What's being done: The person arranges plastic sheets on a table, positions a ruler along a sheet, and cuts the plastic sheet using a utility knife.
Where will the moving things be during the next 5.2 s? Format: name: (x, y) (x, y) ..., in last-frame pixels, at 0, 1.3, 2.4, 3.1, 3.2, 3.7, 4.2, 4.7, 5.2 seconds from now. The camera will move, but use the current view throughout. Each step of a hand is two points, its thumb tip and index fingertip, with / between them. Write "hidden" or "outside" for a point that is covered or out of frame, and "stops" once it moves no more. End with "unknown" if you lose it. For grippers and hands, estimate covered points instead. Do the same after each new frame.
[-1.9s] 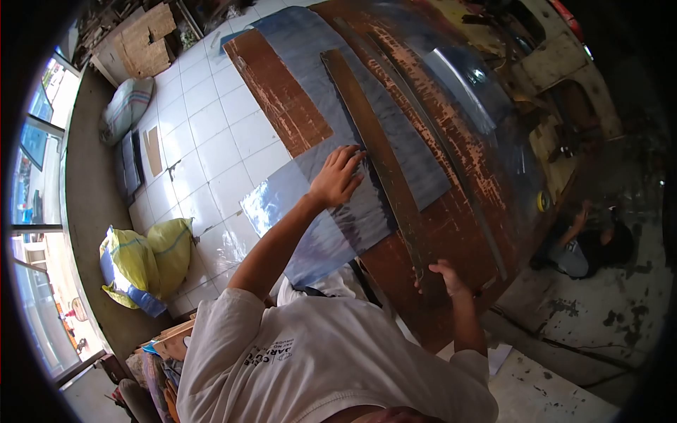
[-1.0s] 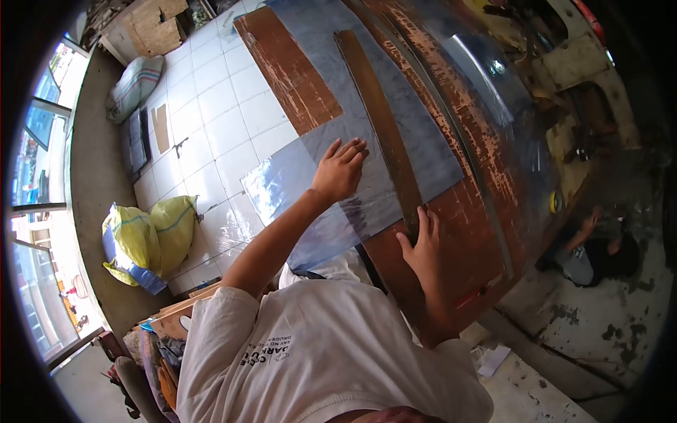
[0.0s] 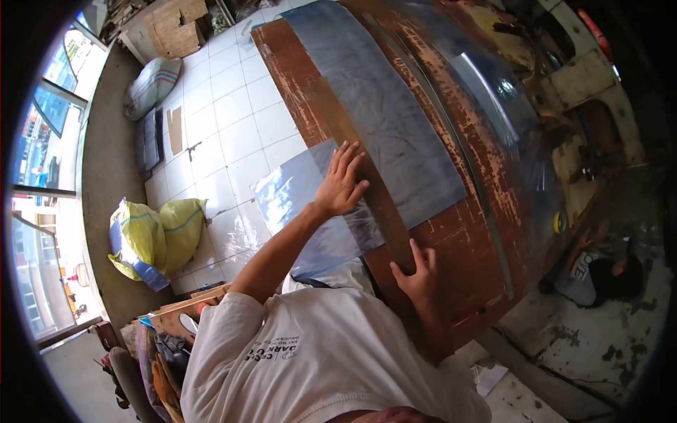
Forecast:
long brownish metal ruler: (379, 201) (374, 222) (379, 230) (382, 227) (383, 224) (383, 220) (383, 221) (378, 228) (379, 230)
right hand: (395, 263)/(414, 239) (394, 268)/(414, 248) (401, 267)/(420, 250) stops

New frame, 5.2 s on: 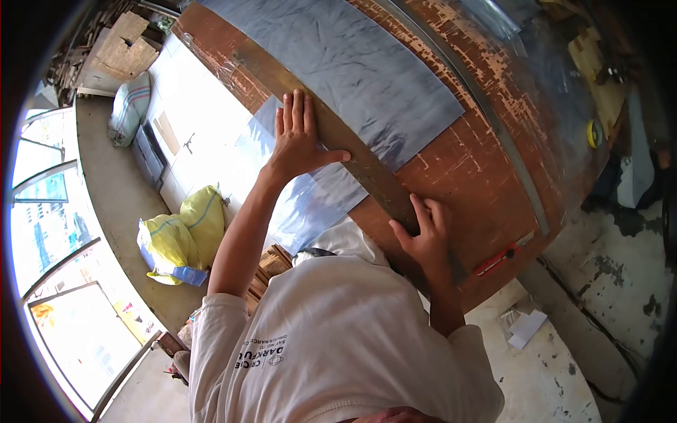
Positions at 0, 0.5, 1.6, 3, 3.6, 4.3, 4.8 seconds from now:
long brownish metal ruler: (370, 173) (372, 173) (369, 176) (363, 156) stops
red utility knife: (499, 258) (499, 258) (499, 258) (466, 200) (315, 94) (307, 97) hidden
right hand: (395, 221)/(414, 196) (394, 222)/(414, 197) (394, 222)/(414, 199) (472, 170)/(466, 150) (325, 105)/(309, 76) (316, 105)/(300, 75) (355, 142)/(329, 106)

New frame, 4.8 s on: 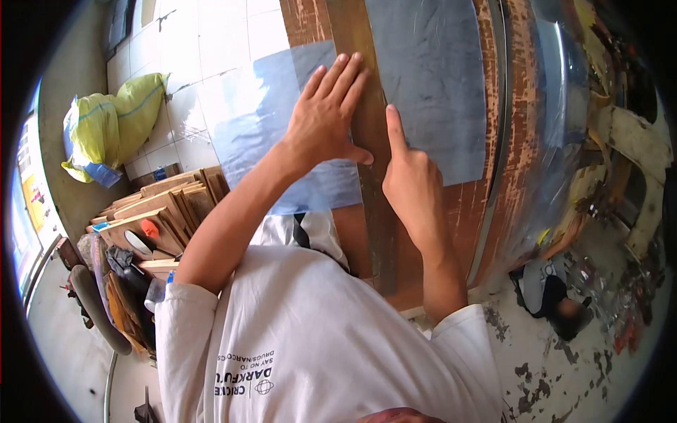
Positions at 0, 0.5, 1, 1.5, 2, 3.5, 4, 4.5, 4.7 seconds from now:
red utility knife: hidden hidden hidden (413, 130) (384, 83) hidden (402, 117) (383, 84) hidden
right hand: (395, 162)/(397, 110) (404, 241)/(401, 197) (407, 260)/(403, 219) (412, 158)/(424, 107) (388, 100)/(390, 56) (399, 259)/(403, 218) (404, 141)/(405, 88) (388, 101)/(386, 55) (386, 100)/(384, 54)

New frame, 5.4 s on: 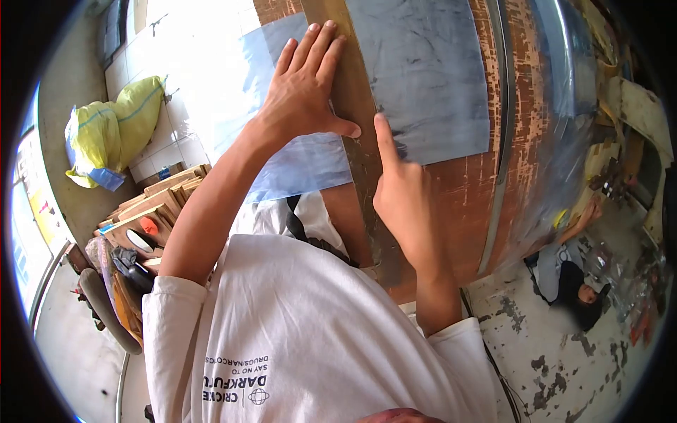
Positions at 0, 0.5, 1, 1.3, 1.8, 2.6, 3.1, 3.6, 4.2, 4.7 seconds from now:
red utility knife: hidden hidden (407, 97) (362, 38) hidden hidden hidden (367, 39) (355, 43) (352, 41)
right hand: (393, 173)/(383, 115) (401, 244)/(398, 193) (411, 130)/(411, 64) (369, 58)/(363, 10) (365, 63)/(355, 12) (397, 217)/(392, 162) (420, 257)/(414, 210) (373, 60)/(370, 8) (360, 58)/(359, 14) (360, 55)/(354, 10)

